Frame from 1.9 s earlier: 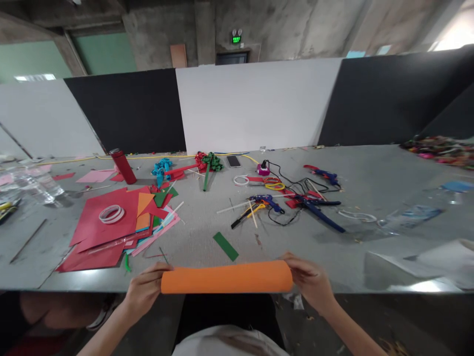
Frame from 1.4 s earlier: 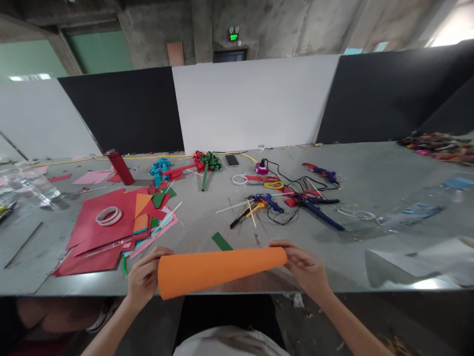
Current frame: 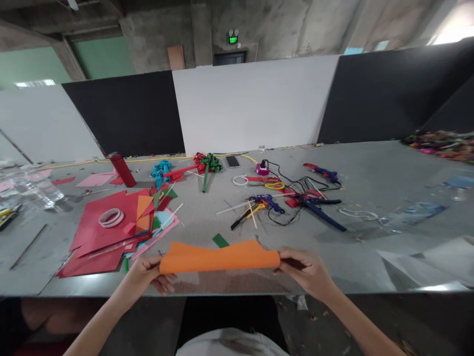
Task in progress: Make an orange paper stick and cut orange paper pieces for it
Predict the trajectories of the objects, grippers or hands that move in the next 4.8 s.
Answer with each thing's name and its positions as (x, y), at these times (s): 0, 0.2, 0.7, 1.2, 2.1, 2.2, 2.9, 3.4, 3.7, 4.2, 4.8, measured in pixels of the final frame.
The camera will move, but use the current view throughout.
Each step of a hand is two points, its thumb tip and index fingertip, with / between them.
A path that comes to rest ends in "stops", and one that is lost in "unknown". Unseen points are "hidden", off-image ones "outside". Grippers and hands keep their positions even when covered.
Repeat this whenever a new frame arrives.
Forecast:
orange paper sheet: (220, 259) (219, 256) (218, 253) (218, 248) (222, 251) (223, 251) (221, 245) (219, 248) (220, 248) (221, 258) (220, 241)
left hand: (172, 267)/(176, 266) (171, 261)/(176, 264) (167, 263)/(174, 263) (167, 263)/(173, 262) (172, 260)/(178, 262) (173, 261)/(178, 263) (180, 259)/(181, 266) (180, 258)/(180, 260) (180, 259)/(177, 266) (179, 260)/(179, 260) (176, 248)/(176, 251)
right hand: (277, 262)/(272, 265) (277, 262)/(272, 266) (277, 257)/(271, 262) (275, 260)/(270, 258) (278, 251)/(274, 255) (277, 250)/(273, 255) (272, 250)/(270, 252) (267, 252)/(262, 251) (268, 252)/(266, 255) (269, 266)/(274, 281) (267, 240)/(265, 243)

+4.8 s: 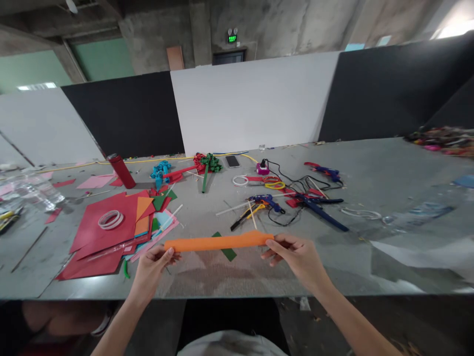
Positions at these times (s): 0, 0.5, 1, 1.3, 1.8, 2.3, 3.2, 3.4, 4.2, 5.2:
orange paper sheet: (219, 242) (217, 224) (218, 226) (218, 207) (226, 188) (226, 191) (223, 196) (225, 200) stops
left hand: (175, 250)/(175, 253) (173, 252)/(171, 254) (174, 248)/(172, 249) (178, 213)/(177, 218) (196, 199)/(193, 201) (195, 200)/(191, 206) stops
right hand: (266, 241)/(264, 244) (267, 238)/(263, 236) (263, 236)/(260, 234) (265, 206)/(263, 206) (262, 193)/(261, 193) (262, 196)/(261, 196) (259, 198)/(259, 199) stops

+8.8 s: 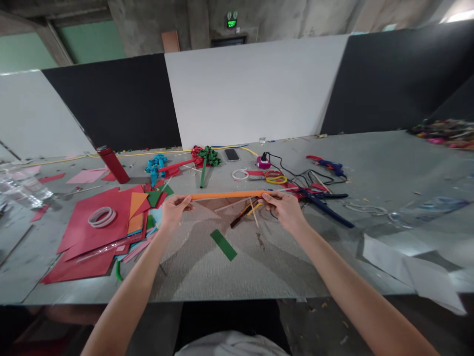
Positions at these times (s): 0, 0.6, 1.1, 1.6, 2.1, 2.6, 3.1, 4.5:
orange paper sheet: (227, 195) (226, 197) (225, 191) (226, 190) (226, 179) (227, 173) (229, 175) (220, 194)

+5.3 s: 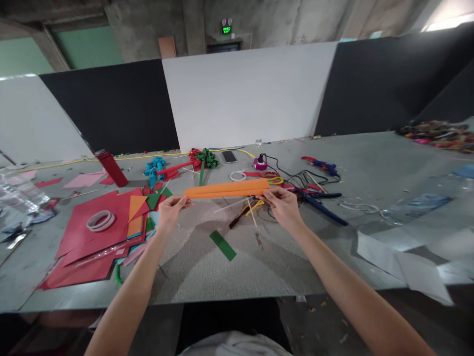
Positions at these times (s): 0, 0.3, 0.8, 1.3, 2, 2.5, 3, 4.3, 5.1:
orange paper sheet: (226, 189) (226, 190) (230, 180) (227, 183) (216, 180) (222, 186) (219, 182) (218, 184) (219, 186)
left hand: (188, 197)/(187, 197) (187, 197)/(184, 200) (186, 195)/(180, 205) (184, 196)/(177, 206) (180, 196)/(174, 205) (185, 198)/(178, 205) (180, 197)/(175, 201) (181, 196)/(175, 204) (183, 196)/(177, 204)
right hand: (264, 193)/(265, 193) (265, 194)/(267, 195) (272, 196)/(278, 199) (268, 194)/(273, 201) (257, 196)/(258, 197) (258, 196)/(258, 197) (257, 206)/(259, 200) (254, 197)/(253, 200) (251, 200)/(251, 202)

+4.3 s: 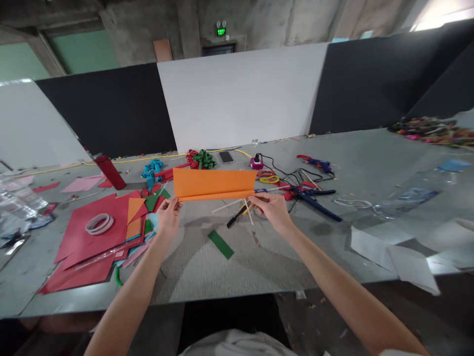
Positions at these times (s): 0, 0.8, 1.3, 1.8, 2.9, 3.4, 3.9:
orange paper sheet: (214, 185) (216, 187) (217, 187) (217, 186) (216, 204) (217, 198) (216, 192)

